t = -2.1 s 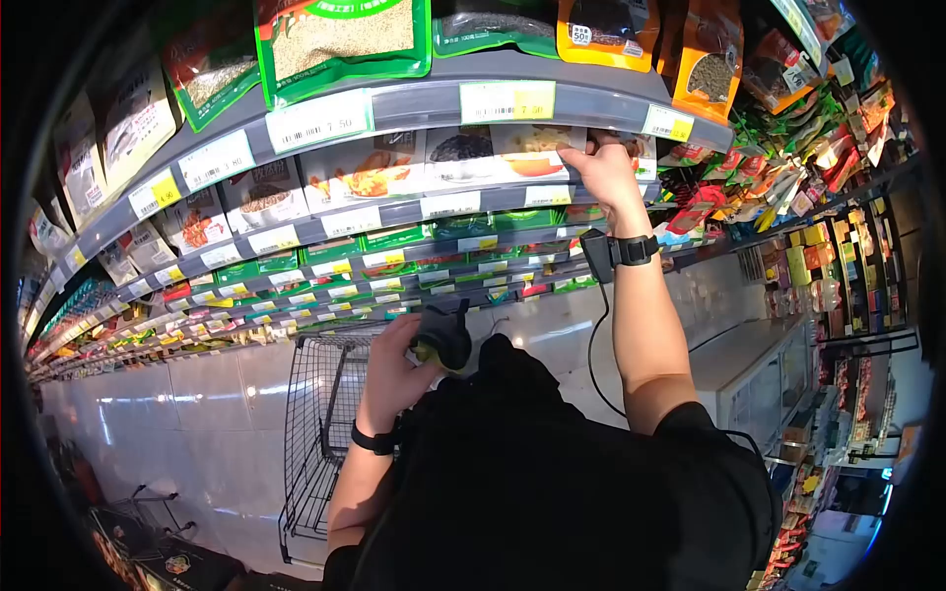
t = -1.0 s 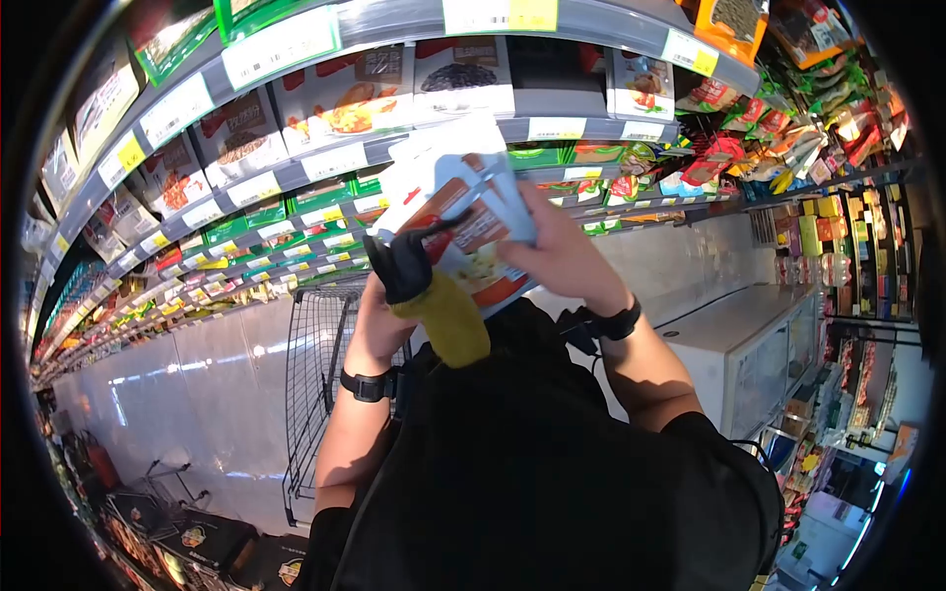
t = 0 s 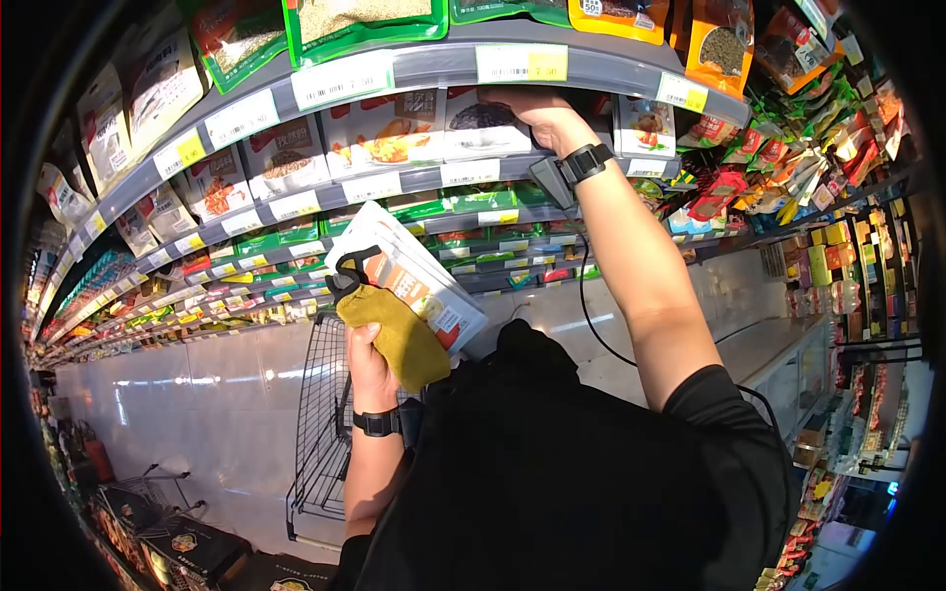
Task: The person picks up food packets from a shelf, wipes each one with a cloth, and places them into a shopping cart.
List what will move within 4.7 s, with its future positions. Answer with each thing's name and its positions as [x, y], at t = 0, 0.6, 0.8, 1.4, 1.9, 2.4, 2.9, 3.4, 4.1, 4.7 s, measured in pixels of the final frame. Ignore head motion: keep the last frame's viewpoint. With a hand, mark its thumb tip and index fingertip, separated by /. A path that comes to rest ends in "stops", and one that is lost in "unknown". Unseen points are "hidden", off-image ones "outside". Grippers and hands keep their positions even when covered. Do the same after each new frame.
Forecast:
yellow and grey cloth: [390, 328] [390, 323] [383, 326] [449, 326] [383, 442] [358, 522] [402, 512] [388, 507] [367, 488] [386, 499]
stack of white packets with orange food picture: [417, 281] [414, 279] [415, 289] [468, 312] [388, 394] [376, 469] [433, 464] [421, 460] [400, 410] [392, 371]
stack of white packets with dark food picture: [485, 121] [550, 129] [555, 173] [521, 247] [435, 342] [364, 387] [382, 413] stops
left hand: [373, 326]/[375, 293] [370, 324]/[374, 288] [366, 320]/[378, 261] [434, 324]/[438, 272] [365, 451]/[356, 415] [349, 533]/[338, 511] [398, 520]/[394, 505] [387, 512]/[381, 502] [366, 494]/[362, 482] [385, 507]/[383, 495]
right hand: [480, 95]/[479, 85] [571, 99]/[564, 91] [585, 176]/[571, 154] [532, 251]/[510, 235] [441, 344]/[418, 334] [353, 405]/[345, 401] [369, 415]/[363, 417] [379, 418]/[369, 416] [359, 427]/[357, 427] [367, 374]/[361, 386]

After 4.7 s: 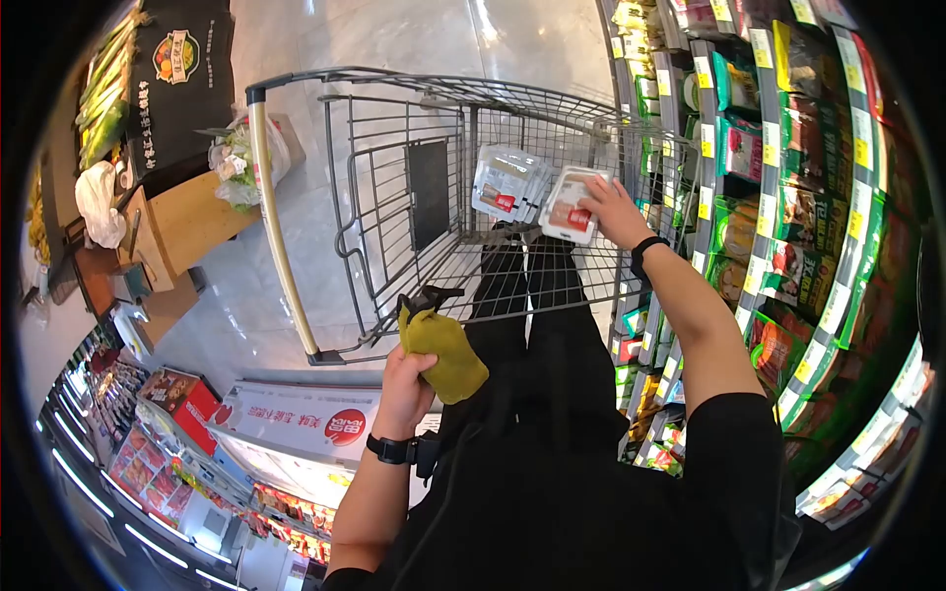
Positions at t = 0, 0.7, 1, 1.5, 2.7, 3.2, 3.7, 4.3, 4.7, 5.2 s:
yellow and grey cloth: [442, 349] [565, 415] [698, 467] [681, 554] [695, 564] [730, 550] [737, 542] [760, 535] [762, 558] [740, 564]
left hand: [429, 357]/[440, 326] [557, 426]/[574, 377] [676, 500]/[674, 478] [669, 563]/[682, 554] [711, 559]/[710, 555] [722, 554]/[732, 547] [743, 563]/[751, 562] [778, 558]/[787, 547] [795, 570]/[806, 551] [789, 549]/[797, 535]
right hand: [602, 212]/[584, 197] [595, 456]/[607, 388] [667, 502]/[714, 455] [665, 559]/[673, 553] [693, 564]/[700, 567] [726, 554]/[731, 550] [712, 534]/[723, 523] [716, 531]/[726, 521] [718, 556]/[732, 549] [720, 569]/[734, 560]

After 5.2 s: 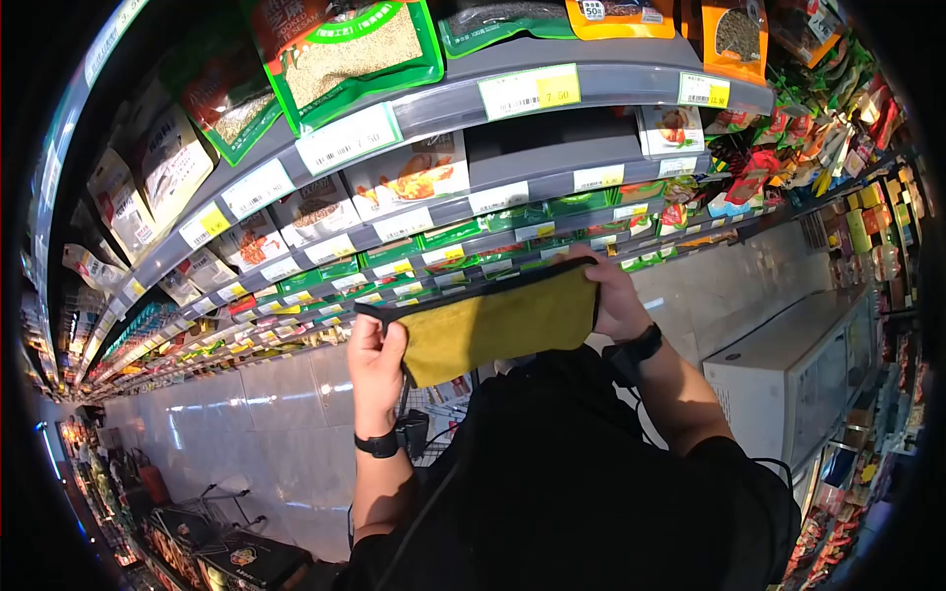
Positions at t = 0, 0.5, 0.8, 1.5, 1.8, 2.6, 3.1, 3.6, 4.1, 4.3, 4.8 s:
yellow and grey cloth: [491, 322] [516, 306] [516, 291] [520, 145] [522, 142] [565, 138] [582, 138] [484, 161] [554, 144] [585, 139] [566, 159]
left hand: [398, 321]/[395, 307] [493, 316]/[482, 307] [545, 342]/[545, 311] [409, 219]/[430, 215] [409, 222]/[429, 223] [404, 223]/[422, 226] [407, 222]/[423, 228] [407, 221]/[426, 228] [406, 223]/[425, 234] [408, 222]/[426, 231] [394, 382]/[395, 377]
right hand: [588, 266]/[564, 255] [542, 275]/[514, 274] [539, 288]/[525, 272] [487, 190]/[495, 152] [511, 181]/[499, 152] [553, 169]/[538, 145] [580, 167]/[566, 139] [468, 216]/[461, 164] [539, 199]/[531, 141] [567, 189]/[566, 137] [559, 192]/[558, 142]

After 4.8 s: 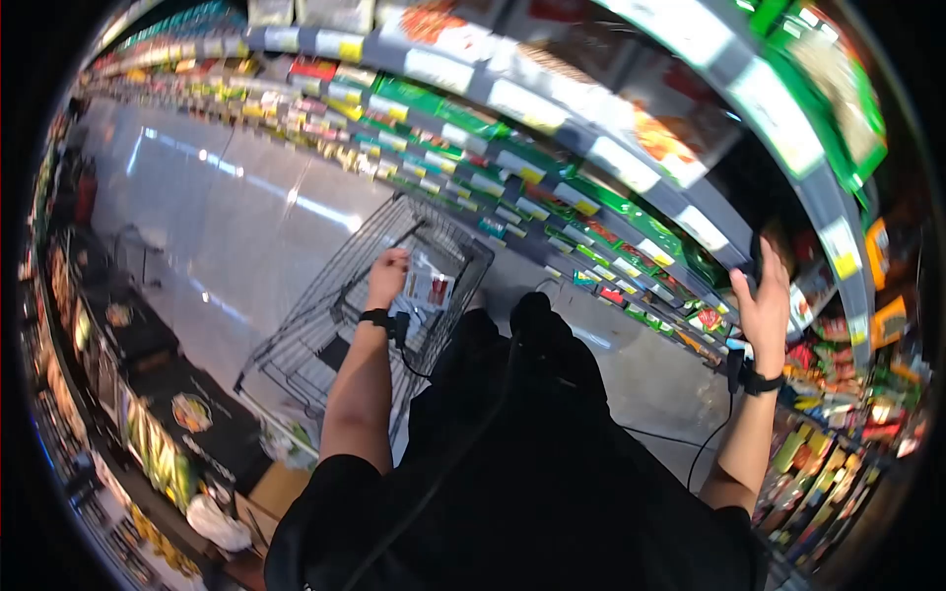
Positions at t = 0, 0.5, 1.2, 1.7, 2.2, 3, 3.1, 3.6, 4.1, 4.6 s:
yellow and grey cloth: [761, 259] hidden hidden hidden hidden [645, 382] [659, 393] [679, 435] [721, 442] [715, 434]
white packet with red label: hidden hidden hidden [407, 282] [398, 300] [641, 340] [662, 348] [685, 400] [678, 428] [668, 438]
left hand: [403, 259]/[406, 254] [420, 309]/[419, 312] [422, 286]/[402, 279] [409, 286]/[400, 285] [385, 291]/[386, 290] [623, 349]/[639, 349] [649, 358]/[667, 357] [667, 428]/[678, 414] [679, 454]/[700, 428] [696, 455]/[699, 429]
right hand: [736, 272]/[765, 240] [736, 250]/[764, 221] [822, 262]/[839, 247] [826, 265]/[841, 251] [749, 246]/[762, 229] [600, 423]/[642, 369] [614, 444]/[652, 381] [639, 476]/[670, 444] [684, 476]/[718, 441] [710, 446]/[730, 407]

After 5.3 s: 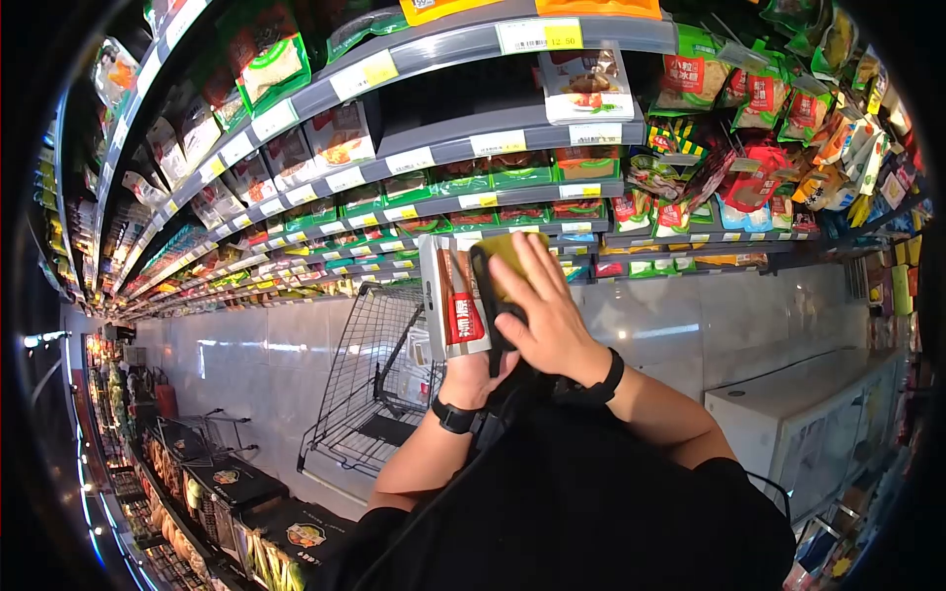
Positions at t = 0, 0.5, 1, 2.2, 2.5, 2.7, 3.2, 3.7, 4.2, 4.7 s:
yellow and grey cloth: [503, 281] [433, 255] [480, 257] [591, 229] [578, 227] [560, 239] [461, 296] [431, 333] [436, 323] [386, 279]
white packet with red label: [461, 295] [417, 295] [446, 279] [481, 124] [488, 96] stops
white packet with red label: hidden hidden hidden hidden hidden hidden hidden [416, 347] [408, 335] [387, 264]
left hand: [458, 290]/[491, 260] [364, 291]/[406, 250] [402, 353]/[452, 242] [467, 60]/[456, 36] [454, 84]/[439, 68] [404, 165]/[392, 157] [399, 360]/[400, 361] [419, 349]/[408, 346] [404, 339]/[402, 339] [363, 306]/[389, 277]
right hand: [498, 318]/[495, 259] [426, 319]/[414, 258] [468, 252]/[467, 240] [596, 218]/[594, 204] [580, 216]/[573, 199] [564, 228]/[553, 214] [458, 288]/[459, 283] [422, 310]/[443, 324] [432, 294]/[442, 312] [392, 326]/[383, 304]

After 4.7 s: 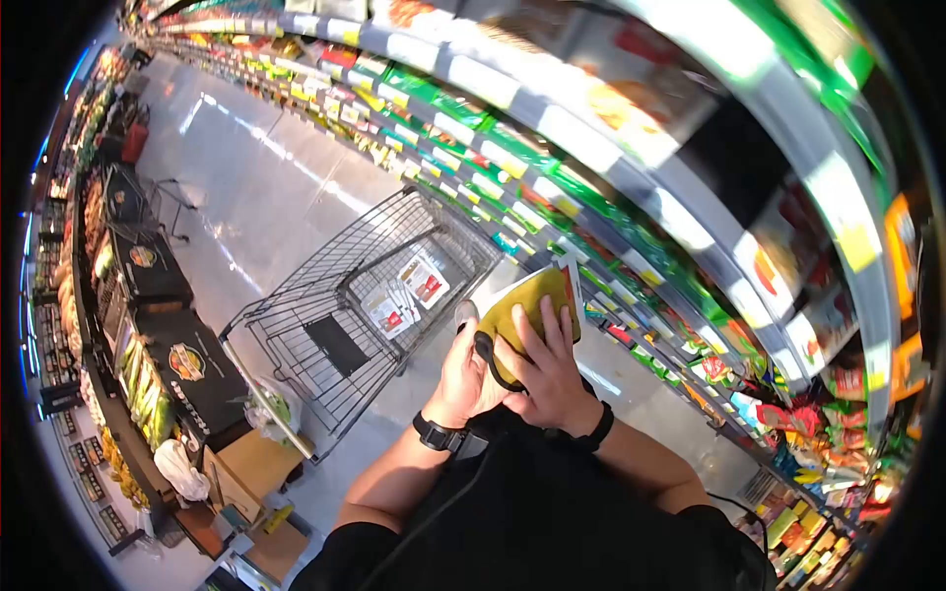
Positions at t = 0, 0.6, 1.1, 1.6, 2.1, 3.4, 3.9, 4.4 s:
yellow and grey cloth: [525, 318] [693, 432] [572, 434] [613, 441] [615, 443] [666, 436] [713, 436] [732, 439]
white packet with red label: [535, 293] [656, 467] [530, 442] [575, 449] [590, 411] [632, 405] [779, 284] [780, 282]
left hand: [464, 318]/[524, 310] [604, 460]/[682, 413] [459, 426]/[562, 395] [544, 432]/[588, 416] [570, 426]/[621, 380] [614, 439]/[653, 392] [790, 267]/[790, 249] [789, 258]/[786, 234]
right hand: [500, 393]/[496, 340] [654, 457]/[702, 438] [518, 467]/[568, 429] [635, 445]/[637, 392] [582, 483]/[648, 419] [623, 465]/[684, 421] [732, 441]/[730, 416] [747, 443]/[745, 421]

